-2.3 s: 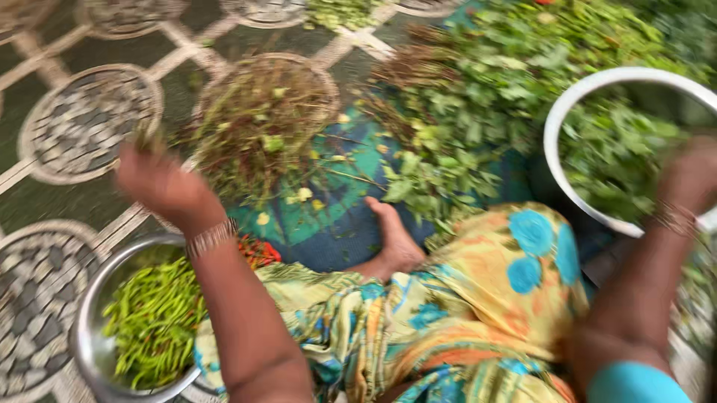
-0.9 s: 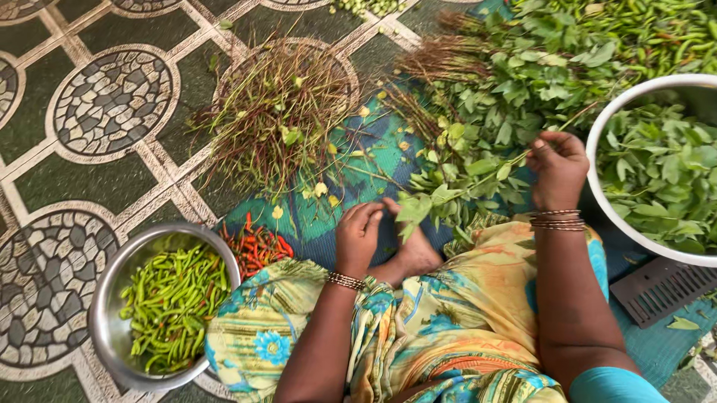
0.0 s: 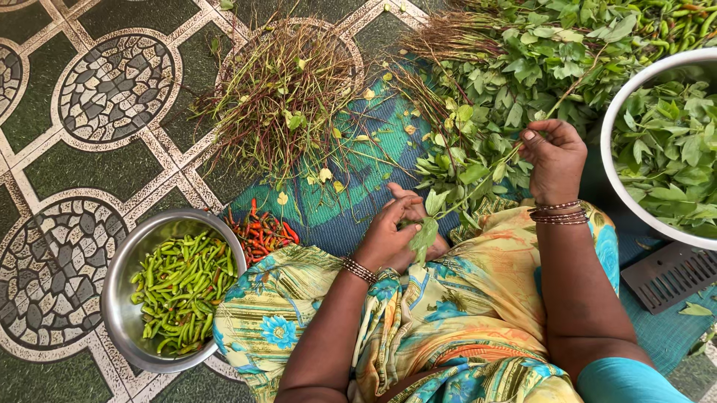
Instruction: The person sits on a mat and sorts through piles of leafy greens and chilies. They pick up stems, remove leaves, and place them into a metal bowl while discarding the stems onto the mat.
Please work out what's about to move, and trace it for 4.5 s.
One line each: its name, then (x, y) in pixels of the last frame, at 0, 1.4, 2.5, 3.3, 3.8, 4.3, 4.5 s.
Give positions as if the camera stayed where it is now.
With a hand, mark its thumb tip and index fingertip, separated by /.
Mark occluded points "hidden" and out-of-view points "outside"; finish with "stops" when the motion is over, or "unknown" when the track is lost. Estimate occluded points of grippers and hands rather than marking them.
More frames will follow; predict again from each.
long green leafy stem: (513, 153) (515, 152) (562, 159) (570, 152) (561, 145) (571, 129) (559, 131)
left hand: (418, 227)/(420, 200) (411, 225)/(410, 218) (302, 193)/(311, 180) (298, 187)/(304, 189) (420, 229)/(423, 206) (426, 243)/(423, 214) (425, 237)/(419, 215)
right hand: (528, 130)/(533, 125) (524, 137)/(530, 132) (596, 141)/(598, 137) (590, 136)/(599, 134) (581, 126)/(588, 123) (582, 116)/(588, 113) (578, 116)/(585, 111)

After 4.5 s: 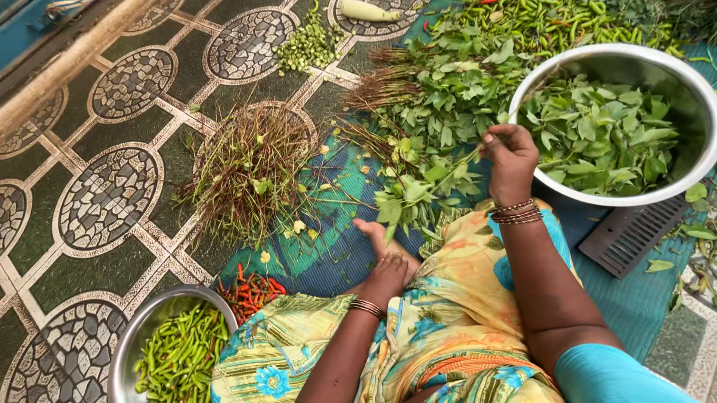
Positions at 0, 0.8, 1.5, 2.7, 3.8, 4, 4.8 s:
long green leafy stem: (478, 151) (360, 223) (359, 228) (352, 239) (348, 238) stops
left hand: (408, 271)/(399, 251) (364, 238)/(361, 237) (360, 244)/(355, 247) (354, 241)/(359, 236) (350, 244)/(351, 240) (346, 238)/(348, 237) (348, 235)/(345, 240)
right hand: (489, 136)/(493, 131) (365, 217)/(366, 204) (366, 227)/(364, 224) (372, 218)/(368, 219) (356, 252)/(360, 246) stops

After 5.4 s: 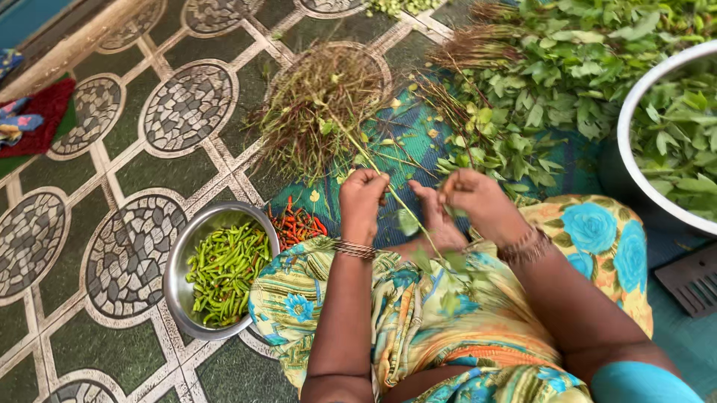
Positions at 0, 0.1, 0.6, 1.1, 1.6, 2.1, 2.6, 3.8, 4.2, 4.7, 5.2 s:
long green leafy stem: (383, 182) (385, 179) (377, 182) (330, 145) (335, 144) (317, 154) (320, 154) (332, 169) (323, 172) (149, 294) hidden
left hand: (385, 176)/(383, 181) (388, 179)/(387, 182) (382, 180)/(385, 181) (322, 141)/(323, 133) (321, 133)/(324, 131) (302, 146)/(305, 144) (307, 150)/(308, 149) (316, 162)/(319, 164) (308, 168)/(312, 165) (155, 291)/(146, 279) (371, 146)/(360, 142)
right hand: (444, 205)/(443, 203) (437, 201)/(435, 200) (420, 224)/(422, 218) (421, 229)/(428, 190) (429, 211)/(419, 207) (424, 219)/(413, 218) (415, 227)/(402, 207) (422, 227)/(405, 194) (407, 230)/(402, 212) (595, 167)/(608, 157) (564, 128)/(561, 124)

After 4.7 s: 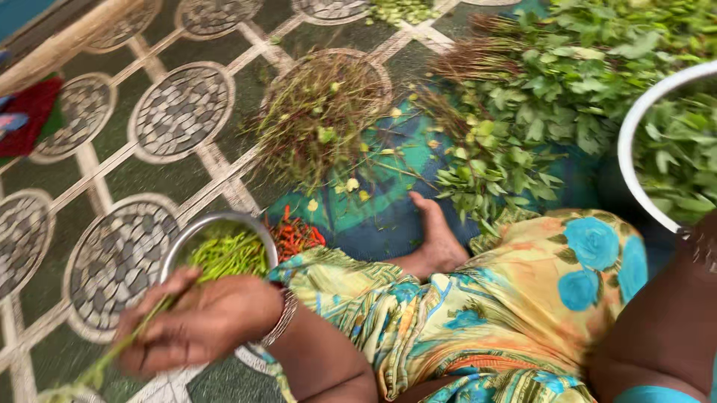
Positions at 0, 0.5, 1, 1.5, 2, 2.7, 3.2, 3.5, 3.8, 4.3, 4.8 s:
short thin leafy sprig: hidden hidden hidden (413, 200) (408, 217) (404, 206) (399, 227) hidden hidden hidden hidden
thin reddish leafy stem: hidden hidden hidden hidden hidden hidden hidden hidden hidden (498, 190) (488, 157)
left hand: (147, 323)/(136, 309) (364, 160)/(352, 155) (437, 231)/(435, 228) (422, 207)/(428, 204) (402, 207)/(406, 214) (413, 219)/(418, 219) (392, 211)/(396, 213) (322, 196)/(311, 177) (367, 201)/(361, 194) (392, 205)/(390, 203) (399, 205)/(398, 200)
right hand: (579, 183)/(591, 173) (548, 143)/(545, 139) (469, 151)/(477, 157) (446, 216)/(443, 219) (415, 226)/(412, 234) (431, 213)/(429, 215) (438, 228)/(436, 222) (682, 139)/outside (529, 183)/(519, 179) (488, 192)/(497, 191) (488, 180)/(491, 178)

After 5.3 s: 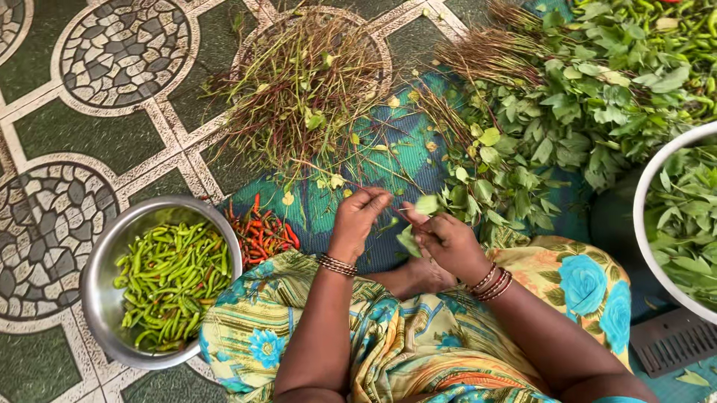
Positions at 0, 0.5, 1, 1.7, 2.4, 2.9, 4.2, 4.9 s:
thin reddish leafy stem: (394, 208) (401, 218) (372, 202) (367, 195) (375, 212) (346, 206) (342, 204) (333, 206)
left hand: (381, 196)/(387, 194) (401, 209)/(404, 211) (380, 197)/(382, 205) (364, 185)/(367, 195) (359, 178)/(371, 187) (329, 187)/(344, 190) (330, 195)/(342, 197) (313, 193)/(329, 198)
right hand: (419, 239)/(423, 233) (426, 229)/(425, 226) (455, 212)/(453, 208) (470, 201)/(466, 200) (415, 253)/(413, 248) (414, 233)/(410, 230) (403, 255)/(398, 222) (393, 256)/(382, 245)

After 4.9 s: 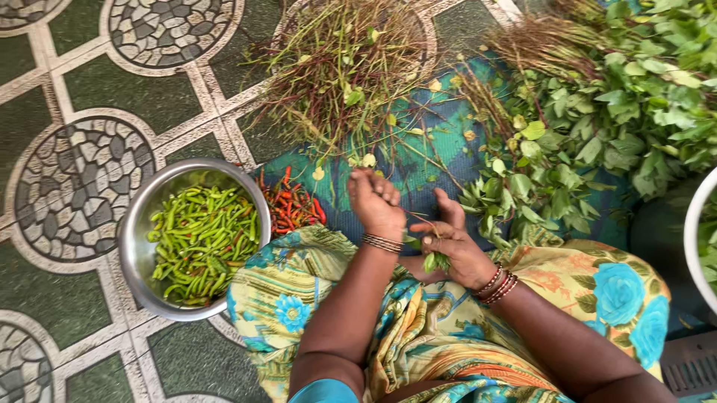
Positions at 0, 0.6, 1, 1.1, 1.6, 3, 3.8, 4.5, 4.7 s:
dark red leafy stem: hidden hidden hidden hidden (527, 145) (459, 192) (453, 188) (474, 208) (475, 218)
left hand: (351, 170)/(367, 176) (210, 229)/(212, 201) (315, 75)/(274, 58) (341, 69)/(299, 42) (445, 216)/(444, 207) (460, 198)/(458, 202) (461, 200)/(467, 198) (481, 218)/(488, 204) (480, 215)/(481, 204)
right hand: (425, 242)/(415, 230) (668, 231)/(648, 217) outside outside (528, 176)/(528, 173) (470, 233)/(474, 225) (524, 201)/(515, 200) (477, 215)/(472, 208) (478, 218)/(479, 213)

